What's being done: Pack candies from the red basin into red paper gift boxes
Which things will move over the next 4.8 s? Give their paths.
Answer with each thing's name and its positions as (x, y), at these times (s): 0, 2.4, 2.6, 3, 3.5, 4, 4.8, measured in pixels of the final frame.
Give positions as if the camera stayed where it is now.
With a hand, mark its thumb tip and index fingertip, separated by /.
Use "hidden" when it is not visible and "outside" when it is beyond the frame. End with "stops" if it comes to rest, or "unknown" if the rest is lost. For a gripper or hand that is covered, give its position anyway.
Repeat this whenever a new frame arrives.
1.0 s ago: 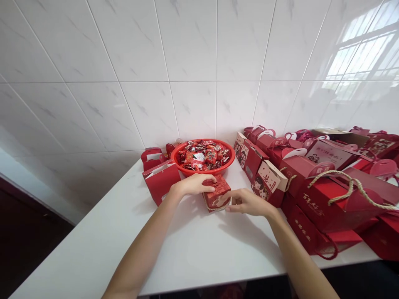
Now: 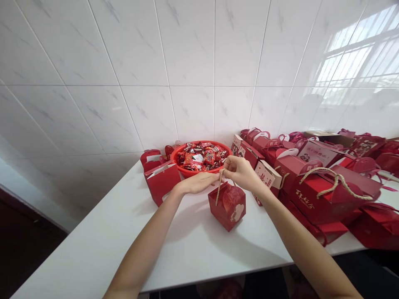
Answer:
red faceted gift box with floral print and cord: (228, 205) (268, 125) (266, 132) stops
red paper gift box with clear window: (163, 183) (163, 183) (163, 183) (163, 183) (163, 183) (169, 185) (212, 200)
right hand: (224, 172)/(226, 172) (266, 112)/(267, 110) (264, 117)/(264, 116) (263, 119)/(264, 118) (252, 100)/(253, 101) (203, 111)/(203, 114) (220, 143)/(220, 146)

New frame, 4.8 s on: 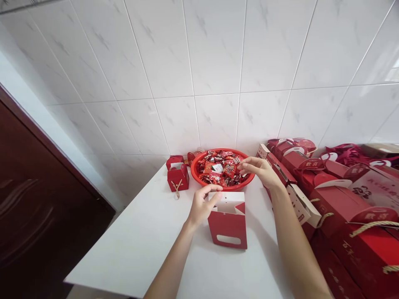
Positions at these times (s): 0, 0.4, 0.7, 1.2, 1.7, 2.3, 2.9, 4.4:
red paper gift box with clear window: (228, 223) (230, 231) stops
left hand: (222, 193)/(222, 190) (217, 177)/(221, 179) (224, 181)/(224, 186) (223, 190)/(225, 179) (221, 188)/(226, 179) (229, 163)/(227, 164) (223, 165)/(225, 161) (219, 168)/(220, 160)
right hand: (242, 164)/(241, 165) (238, 159)/(237, 162) (239, 157)/(237, 160) (243, 158)/(242, 160) (242, 161)/(241, 163) (231, 170)/(230, 165) (224, 171)/(226, 165) (229, 167)/(234, 165)

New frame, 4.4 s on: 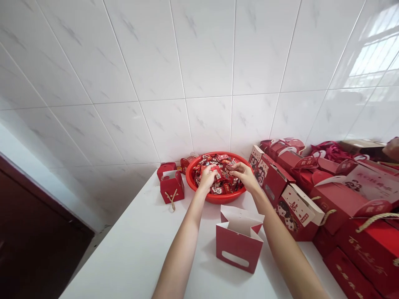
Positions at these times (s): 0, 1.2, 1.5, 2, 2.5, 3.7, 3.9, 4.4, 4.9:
red and white candy packets: (214, 170) hidden hidden hidden (218, 173) (213, 173) (211, 169) (208, 190) (240, 221)
bunch of red and pink wrapped candies: hidden (236, 168) (236, 168) (238, 167) (239, 166) (242, 165) (241, 164) (244, 160) (255, 160)
left hand: (218, 172)/(218, 164) (225, 183)/(229, 180) (227, 190)/(227, 182) (225, 185)/(228, 185) (224, 174)/(226, 172) (215, 176)/(216, 170) (212, 168)/(211, 164) (205, 168)/(195, 180) (260, 209)/(230, 215)
right hand: (229, 171)/(234, 169) (230, 167)/(231, 169) (230, 166)/(232, 168) (233, 164)/(233, 167) (234, 163)/(233, 165) (239, 162)/(237, 161) (240, 161)/(239, 162) (242, 159)/(240, 160) (253, 160)/(248, 160)

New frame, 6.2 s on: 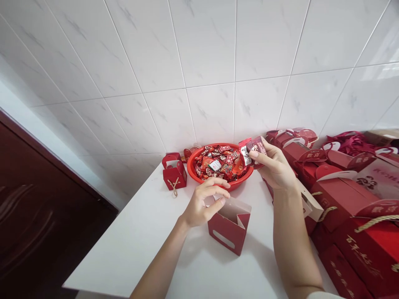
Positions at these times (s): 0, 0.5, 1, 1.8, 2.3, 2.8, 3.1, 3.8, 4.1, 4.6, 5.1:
red paper gift box with clear window: (229, 226) (224, 200) (223, 201) (221, 197) (224, 193) (225, 191) (227, 188) (230, 159) (225, 164) (223, 167) (228, 162)
bunch of red and pink wrapped candies: (252, 150) (231, 165) hidden hidden hidden hidden hidden hidden hidden hidden hidden
left hand: (226, 198)/(230, 200) (217, 183)/(224, 178) (215, 179)/(221, 176) (214, 183)/(214, 172) (210, 170)/(207, 168) (209, 168)/(209, 168) (211, 160)/(212, 159) (208, 171)/(201, 165) (219, 164)/(199, 150) (218, 164)/(210, 153) (221, 173)/(217, 166)
right hand: (249, 151)/(246, 151) (223, 165)/(239, 170) (220, 172)/(222, 179) (228, 165)/(224, 164) (229, 157)/(224, 153) (226, 161)/(220, 158) (225, 155)/(223, 156) (235, 143)/(235, 145) (233, 149)/(231, 153) (234, 156)/(234, 159) (246, 150)/(243, 152)

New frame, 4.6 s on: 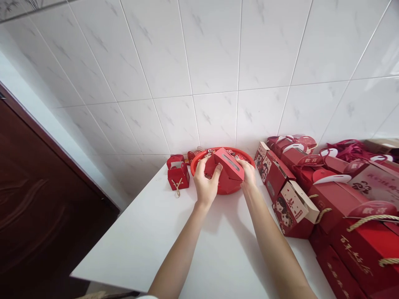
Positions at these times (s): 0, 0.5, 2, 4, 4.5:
red paper gift box with clear window: (225, 169) (229, 164) (225, 173) (230, 174) (229, 176)
left hand: (221, 164)/(213, 154) (224, 172)/(220, 166) (213, 179)/(214, 172) (246, 189)/(213, 157) (244, 194)/(216, 160)
right hand: (236, 158)/(235, 161) (247, 153)/(244, 155) (243, 150)/(239, 148) (234, 156)/(228, 160) (236, 158)/(234, 158)

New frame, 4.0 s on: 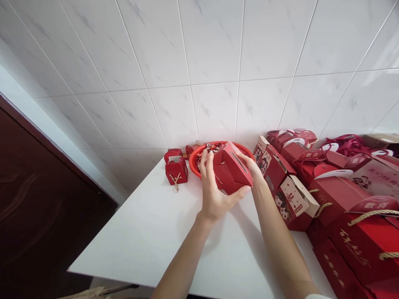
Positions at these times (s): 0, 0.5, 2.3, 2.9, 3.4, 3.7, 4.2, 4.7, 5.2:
red paper gift box with clear window: (231, 169) (230, 171) (323, 128) (328, 138) hidden hidden hidden hidden hidden
small red gift box with knotted gold cord: (176, 170) (176, 170) (176, 170) (176, 170) (176, 170) (176, 171) (183, 181) (209, 207) (219, 204)
left hand: (247, 185)/(214, 151) (245, 189)/(216, 154) (228, 197)/(231, 201) (226, 197)/(231, 199) (190, 170)/(194, 168) (171, 161)/(167, 159) (168, 177)/(170, 169) (192, 190)/(200, 190) (211, 206)/(210, 188)
right hand: (234, 150)/(228, 155) (237, 152)/(234, 153) (326, 120)/(336, 122) unknown

